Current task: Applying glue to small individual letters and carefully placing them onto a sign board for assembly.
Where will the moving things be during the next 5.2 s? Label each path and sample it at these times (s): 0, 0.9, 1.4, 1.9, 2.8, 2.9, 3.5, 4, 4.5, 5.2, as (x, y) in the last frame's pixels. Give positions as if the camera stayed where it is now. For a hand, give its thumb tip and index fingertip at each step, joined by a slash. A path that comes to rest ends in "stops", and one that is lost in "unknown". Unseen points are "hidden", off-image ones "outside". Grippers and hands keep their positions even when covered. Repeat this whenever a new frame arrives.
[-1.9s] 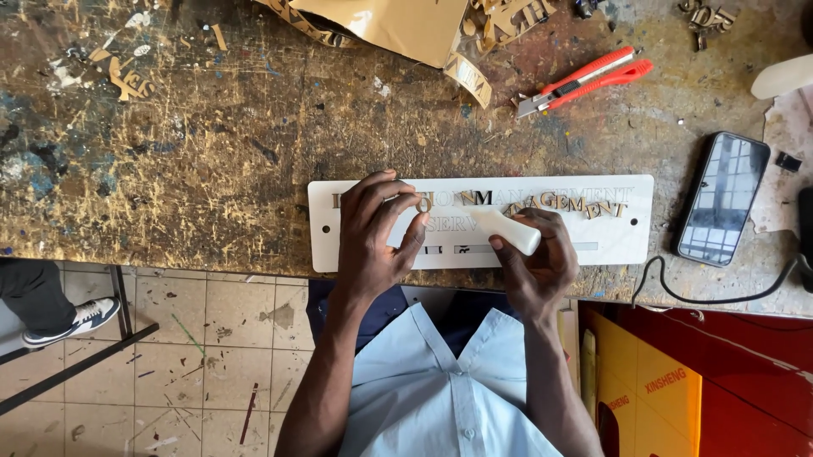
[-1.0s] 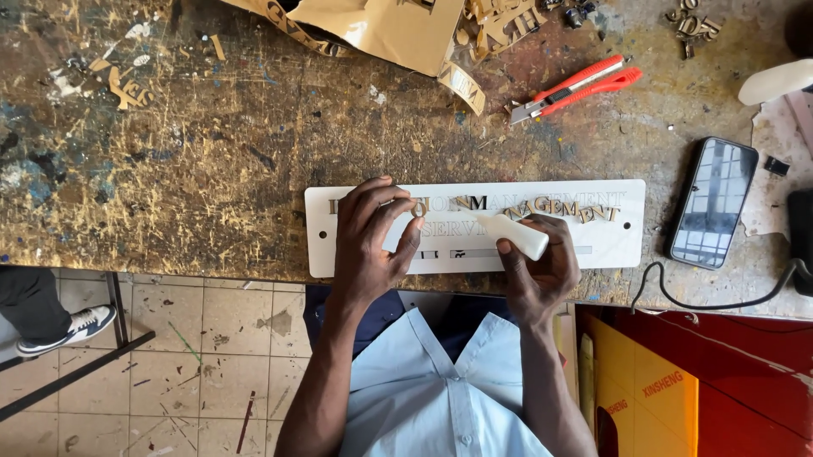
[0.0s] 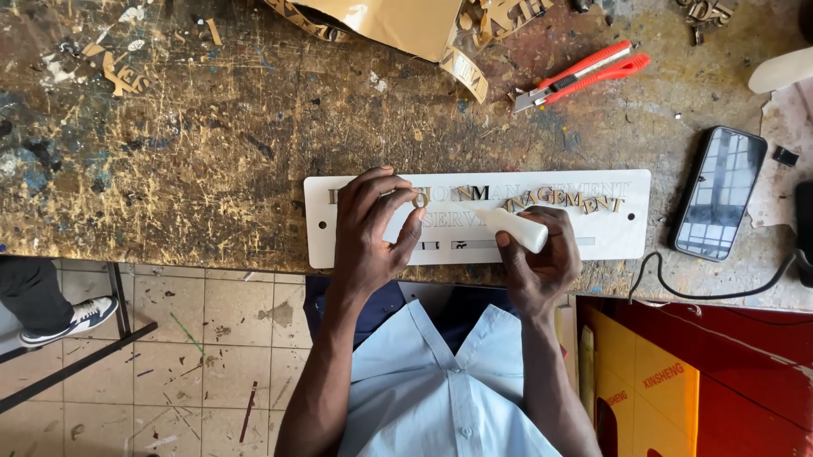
white glue bottle: (517, 228) (543, 227) (542, 226) (545, 225) (545, 225) (544, 225) (545, 223) (545, 223) (546, 225) (522, 233)
small gold letter O: (420, 201) (443, 196) stops
small gold letter N: (462, 194) (462, 194) (462, 194) (462, 194) (462, 194) (462, 194) (462, 194) (462, 194) (460, 195) (430, 189)
left hand: (421, 209)/(417, 196) (445, 205)/(439, 194) (441, 202)/(437, 191) (440, 206)/(440, 189) (436, 204)/(438, 190) (436, 205)/(439, 191) (427, 207)/(437, 186) (438, 207)/(443, 188) (458, 203)/(457, 188) (431, 200)/(428, 182)
right hand: (502, 231)/(521, 220) (533, 230)/(551, 219) (533, 231)/(553, 218) (533, 232)/(556, 218) (536, 235)/(562, 223) (536, 235)/(562, 223) (536, 235)/(562, 224) (536, 233)/(563, 222) (537, 232)/(561, 219) (503, 236)/(528, 224)

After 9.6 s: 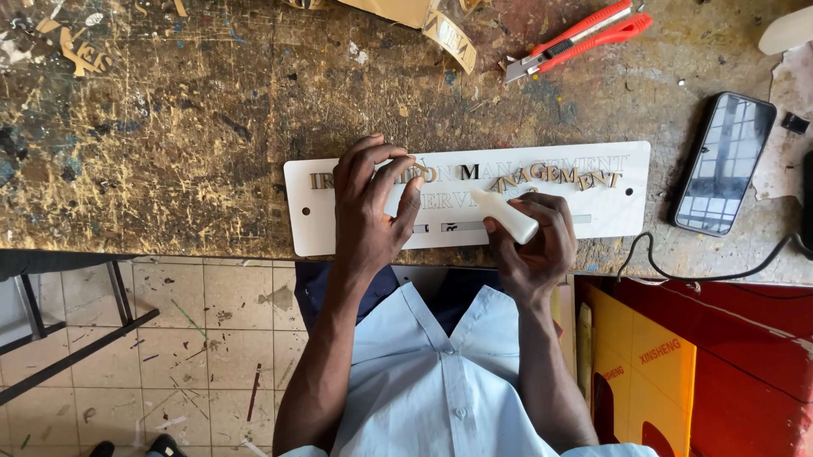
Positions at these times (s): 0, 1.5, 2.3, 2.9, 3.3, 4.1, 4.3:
white glue bottle: (508, 217) (554, 218) (551, 213) (539, 121) (525, 112) stops
small gold letter N: (418, 170) (450, 173) stops
left hand: (418, 179)/(413, 162) (442, 183)/(443, 171) stops
right hand: (491, 217)/(514, 204) (547, 223)/(571, 212) (540, 220)/(577, 210) (523, 137)/(561, 113) (553, 160)/(579, 141) (468, 206)/(450, 183) (467, 206)/(448, 183)

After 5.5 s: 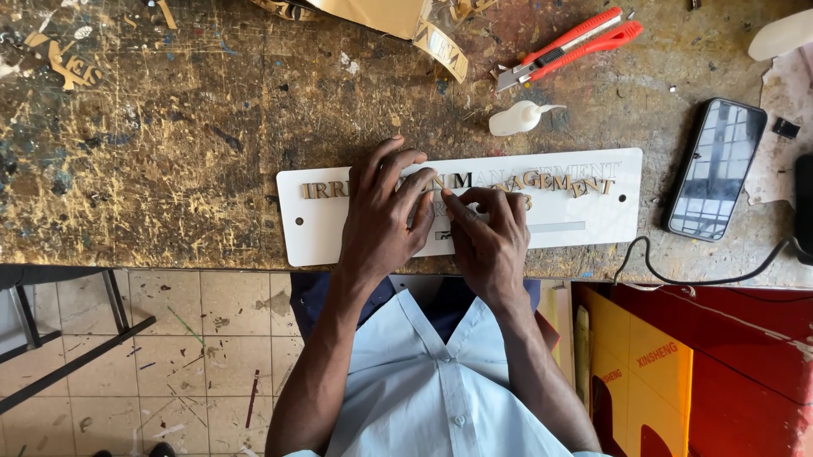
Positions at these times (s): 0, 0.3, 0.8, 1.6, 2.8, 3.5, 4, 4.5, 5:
right hand: (459, 211)/(444, 190) (458, 211)/(443, 190) (474, 209)/(460, 191) (550, 182)/(542, 164) (537, 190)/(529, 179) stops

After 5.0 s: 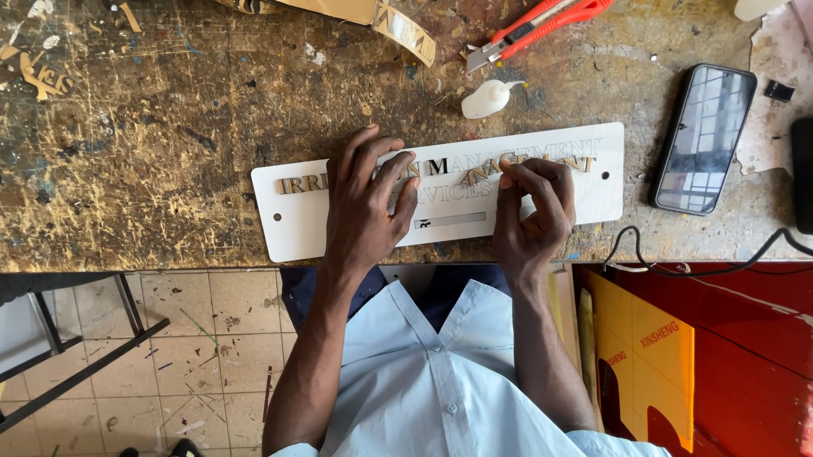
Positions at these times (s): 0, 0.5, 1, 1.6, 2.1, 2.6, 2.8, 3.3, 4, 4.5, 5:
white glue bottle: (485, 100) (485, 100) (485, 100) (486, 96) (538, 196) (542, 203) (551, 196) (553, 194) (560, 196) stops
left hand: (412, 180)/(413, 161) (413, 180)/(412, 160) (392, 187)/(399, 151) (388, 208)/(390, 183) (429, 184)/(426, 159) (432, 178)/(433, 161) (450, 183)/(448, 163) (479, 189)/(470, 171) (481, 191)/(478, 179) (464, 200)/(468, 186) (460, 196)/(461, 185)
right hand: (512, 171)/(500, 162) (512, 171)/(500, 162) (513, 172)/(499, 163) (482, 117)/(504, 70) (527, 204)/(554, 167) (527, 208)/(555, 183) (541, 199)/(567, 177) (542, 196)/(571, 176) (550, 200)/(576, 176) (544, 205)/(578, 187) (554, 202)/(574, 178)

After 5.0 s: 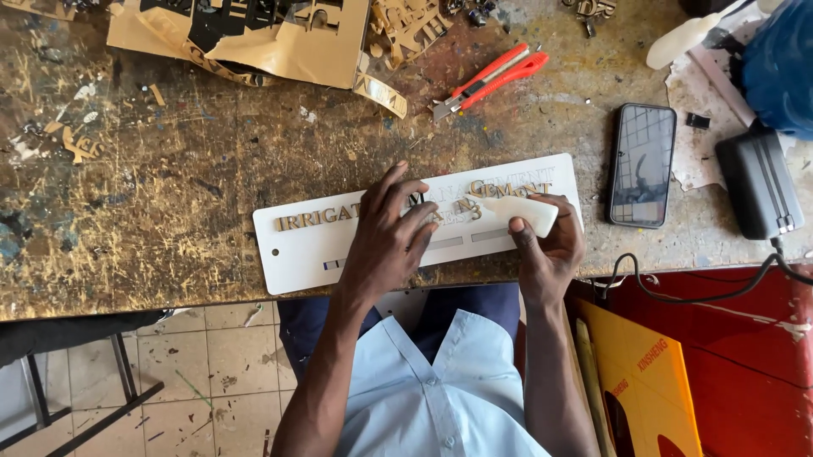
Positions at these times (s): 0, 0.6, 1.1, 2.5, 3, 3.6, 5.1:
white glue bottle: (523, 213) (504, 215) (501, 215) (505, 221) (503, 219) (496, 218) (532, 199)
small gold letter A: (437, 215) (411, 203) (409, 203) (409, 201) (408, 201) (407, 202) (432, 197)
left hand: (434, 223)/(435, 213) (411, 214)/(408, 196) (409, 212)/(405, 193) (409, 211)/(405, 193) (408, 211)/(404, 194) (406, 212)/(402, 194) (430, 206)/(429, 193)
right hand: (514, 220)/(531, 200) (492, 218)/(510, 204) (488, 219)/(509, 203) (492, 223)/(513, 210) (488, 223)/(509, 209) (482, 221)/(504, 207) (513, 202)/(540, 181)

